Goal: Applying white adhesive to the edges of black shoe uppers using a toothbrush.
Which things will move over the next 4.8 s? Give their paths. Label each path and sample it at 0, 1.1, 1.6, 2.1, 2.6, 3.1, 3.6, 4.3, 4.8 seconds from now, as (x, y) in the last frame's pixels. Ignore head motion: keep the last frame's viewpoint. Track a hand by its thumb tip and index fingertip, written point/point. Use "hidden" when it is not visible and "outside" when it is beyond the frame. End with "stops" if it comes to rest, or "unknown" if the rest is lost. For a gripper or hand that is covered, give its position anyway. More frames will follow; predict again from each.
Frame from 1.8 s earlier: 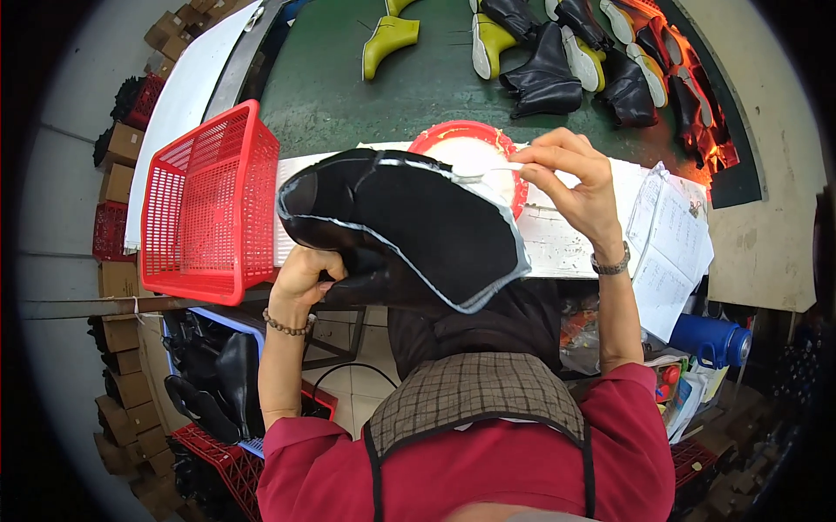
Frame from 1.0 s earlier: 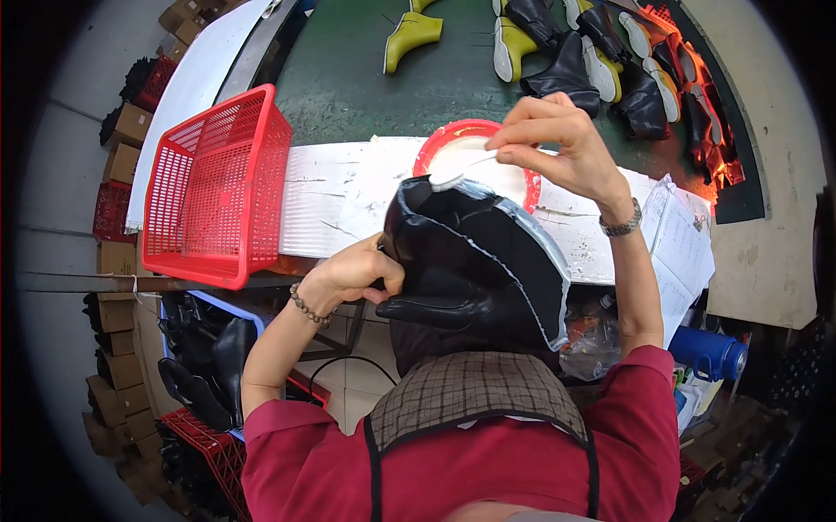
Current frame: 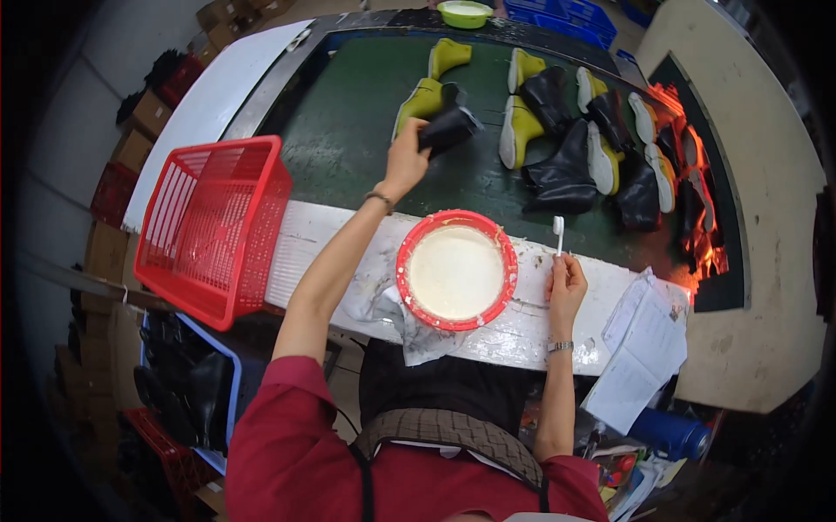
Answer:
white and purple toothbrush: (559, 243) (554, 244) (546, 240) (549, 242) (547, 243) (555, 250) (531, 259) (519, 292) (476, 272)
black shoe upper: (448, 125) (484, 140) stops
black shoe upper: hidden (163, 396) (145, 365) (145, 303) (234, 220) stops
black shoe upper: hidden hidden hidden hidden (180, 398) (184, 378) (312, 295) (333, 275) (371, 322)
left hand: (426, 146)/(425, 124) (174, 428)/(165, 427) (161, 393)/(159, 393) (140, 351)/(129, 341) (197, 373)/(172, 364) (152, 376)/(140, 366) (253, 308)/(239, 305) (334, 270)/(320, 227) (365, 301)/(367, 285)
right hand: (557, 259)/(551, 260) (559, 254)/(555, 258) (553, 255)/(550, 263) (555, 251)/(557, 271) (556, 252)/(555, 267) (568, 255)/(560, 273) (547, 270)/(550, 261) (533, 303)/(536, 295) (494, 283)/(494, 269)

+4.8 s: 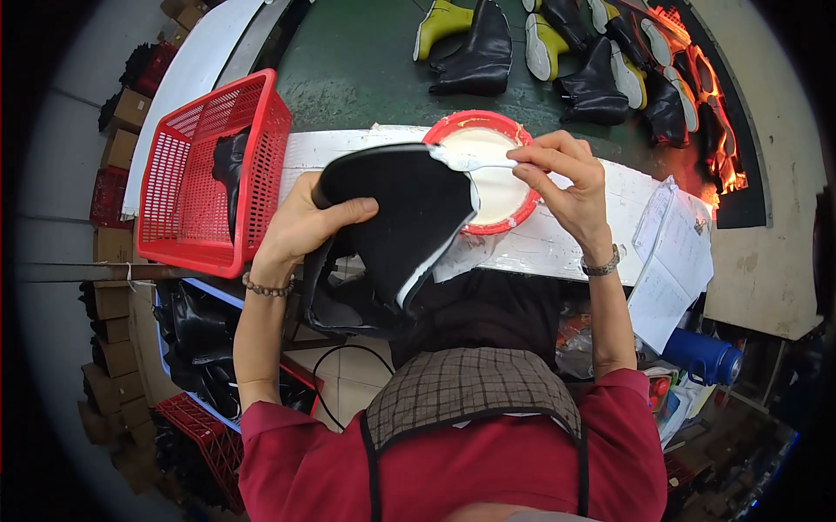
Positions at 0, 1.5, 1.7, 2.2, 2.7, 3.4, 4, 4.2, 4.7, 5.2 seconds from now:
white and purple toothbrush: (496, 163) (492, 183) (525, 139) (497, 199) (523, 172) (505, 150) (541, 172) (518, 154) (501, 162) (494, 147)
black shoe upper: (389, 228) (399, 145) (423, 162) (409, 106) (371, 165) (404, 199) (399, 196) (428, 223) (463, 249) (445, 216)
left hand: (380, 207)/(380, 194) (368, 210)/(345, 158) (384, 221)/(357, 169) (388, 152)/(351, 105) (319, 222)/(318, 209) (342, 219)/(343, 189) (361, 228)/(363, 194) (371, 236)/(376, 200) (380, 292)/(394, 274) (367, 275)/(391, 250)
right hand: (517, 174)/(516, 158) (508, 193)/(508, 180) (536, 156)/(538, 144) (514, 209)/(514, 191) (539, 178)/(541, 170) (525, 153)/(520, 142) (553, 181)/(550, 167) (538, 162)/(534, 150) (524, 163)/(520, 151) (513, 152)/(508, 134)

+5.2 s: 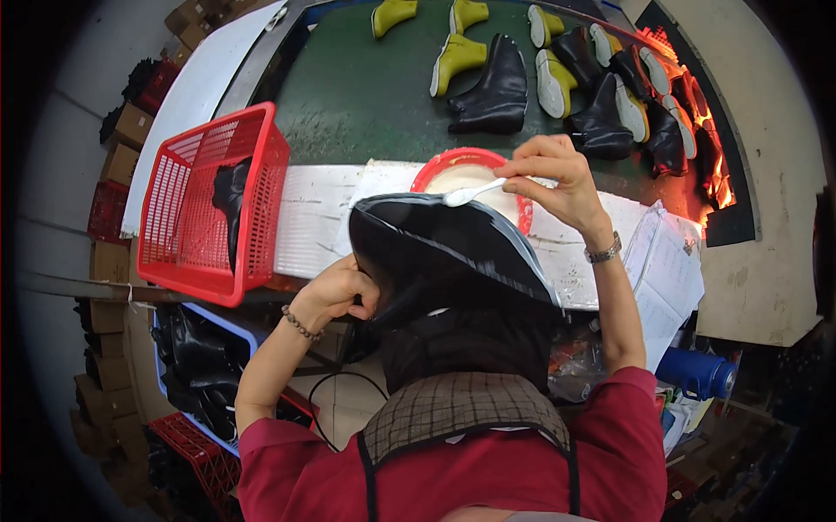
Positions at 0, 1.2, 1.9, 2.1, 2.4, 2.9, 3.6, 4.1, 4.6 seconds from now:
white and purple toothbrush: (491, 187) (586, 167) (578, 166) (576, 164) (538, 191) (520, 219) (519, 205) (494, 214) (518, 211)
black shoe upper: (231, 196) (231, 196) (153, 213) (186, 230) (309, 212) (339, 203) (377, 236) (391, 232) (374, 190)
black shoe upper: (444, 254) (506, 36) stops
left hand: (368, 309)/(390, 285) (380, 62)/(398, 38) (98, 213)/(104, 178) (140, 163)/(162, 135) (346, 134)/(363, 136) (371, 122)/(361, 94) (392, 217)/(391, 197) (395, 198)/(392, 190) (380, 241)/(355, 155)
right hand: (509, 190)/(504, 174) (584, 183)/(579, 186) (577, 180)/(574, 189) (575, 180)/(572, 186) (551, 205)/(552, 198) (532, 226)/(531, 216) (537, 208)/(537, 192) (508, 223)/(506, 209) (532, 217)/(533, 211)

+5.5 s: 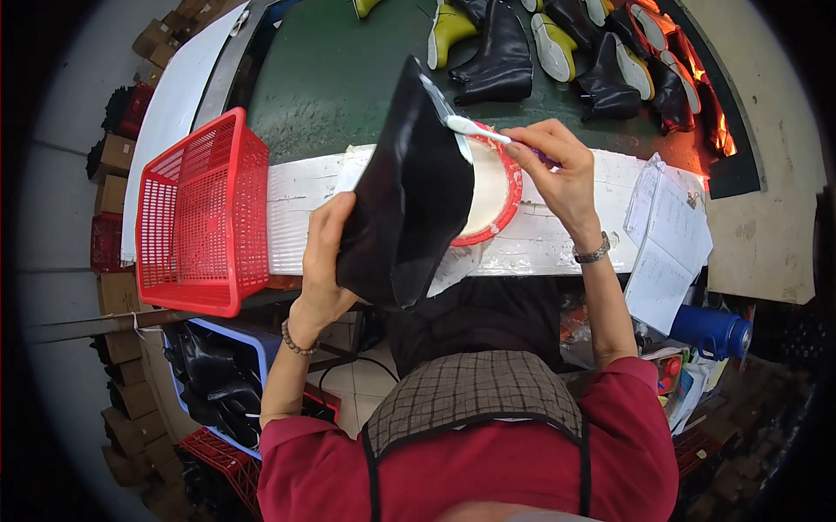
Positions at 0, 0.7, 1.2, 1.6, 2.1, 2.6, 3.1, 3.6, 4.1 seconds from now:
white and purple toothbrush: (500, 138) (490, 201) (483, 208) (503, 158) (514, 186) (467, 151) (514, 174) (436, 149) (562, 136)
black shoe upper: (411, 196) (389, 138) (377, 134) (342, 202) (345, 203) (406, 237) (405, 231) (455, 253) (355, 104)
left hand: (377, 256)/(347, 195) (374, 190)/(314, 144) (364, 181)/(350, 143) (300, 275)/(303, 245) (282, 243)/(290, 219) (334, 241)/(335, 216) (349, 260)/(356, 233) (377, 292)/(409, 257) (329, 168)/(326, 168)
right hand: (511, 149)/(511, 133) (512, 208)/(514, 187) (499, 222)/(497, 213) (517, 171)/(519, 160) (529, 190)/(526, 176) (491, 152)/(484, 141) (528, 175)/(525, 159) (464, 149)/(459, 137) (565, 152)/(559, 151)

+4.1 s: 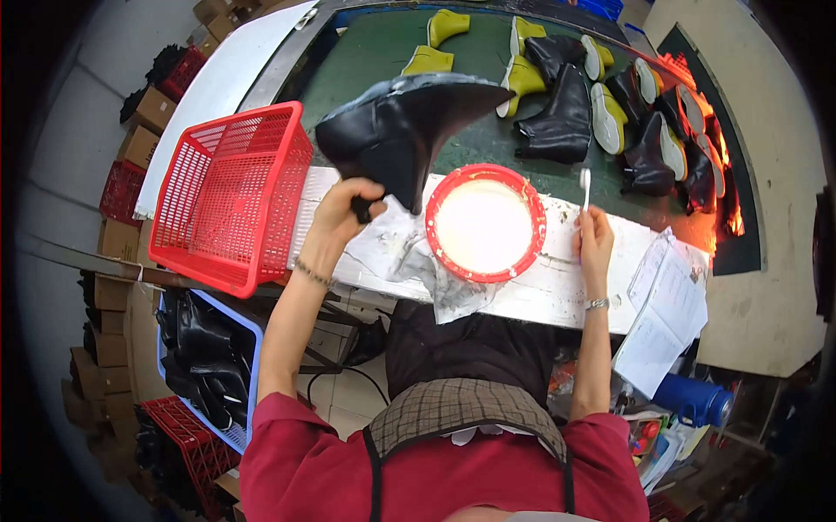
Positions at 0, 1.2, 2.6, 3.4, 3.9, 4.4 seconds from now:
white and purple toothbrush: (585, 197) (582, 203) (572, 198) (570, 195) (567, 194) (552, 195)
black shoe upper: (405, 130) (463, 124) stops
black shoe upper: (367, 342) (367, 342) hidden (355, 337) (307, 305) (328, 340)
left hand: (370, 185)/(367, 184) (353, 239)/(356, 226) (349, 243)/(350, 231) (350, 370)/(334, 360) (317, 326)/(300, 322) (296, 357)/(295, 342)
right hand: (585, 212)/(579, 211) (579, 214)/(577, 217) (568, 217)/(570, 216) (564, 215)/(566, 212) (561, 213)/(563, 210) (549, 215)/(554, 211)

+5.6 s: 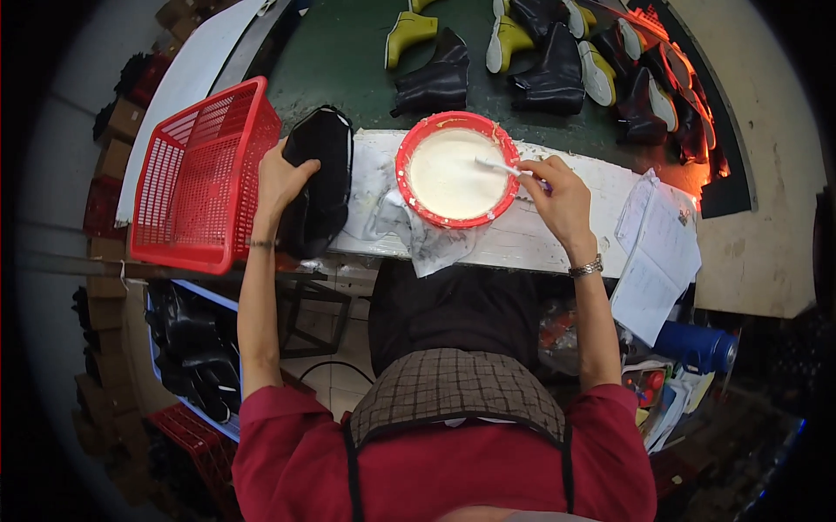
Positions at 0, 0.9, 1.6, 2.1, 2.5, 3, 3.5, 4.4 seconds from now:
white and purple toothbrush: (512, 171) (479, 161) (494, 179) (514, 175) (475, 175) (501, 155) stops
black shoe upper: (315, 180) (379, 233) (326, 163) (334, 156) (396, 140) (410, 132) (404, 120) (349, 185)
left hand: (314, 166)/(304, 145) (384, 203)/(381, 197) (323, 128)/(282, 102) (317, 213)/(311, 151) (353, 213)/(356, 152) (371, 193)/(348, 139) (371, 172)/(339, 121) (299, 215)/(300, 197)
right hand: (525, 177)/(523, 168) (490, 169)/(493, 156) (507, 178)/(510, 173) (525, 183)/(530, 177) (490, 180)/(491, 171) (514, 162)/(516, 152) stops

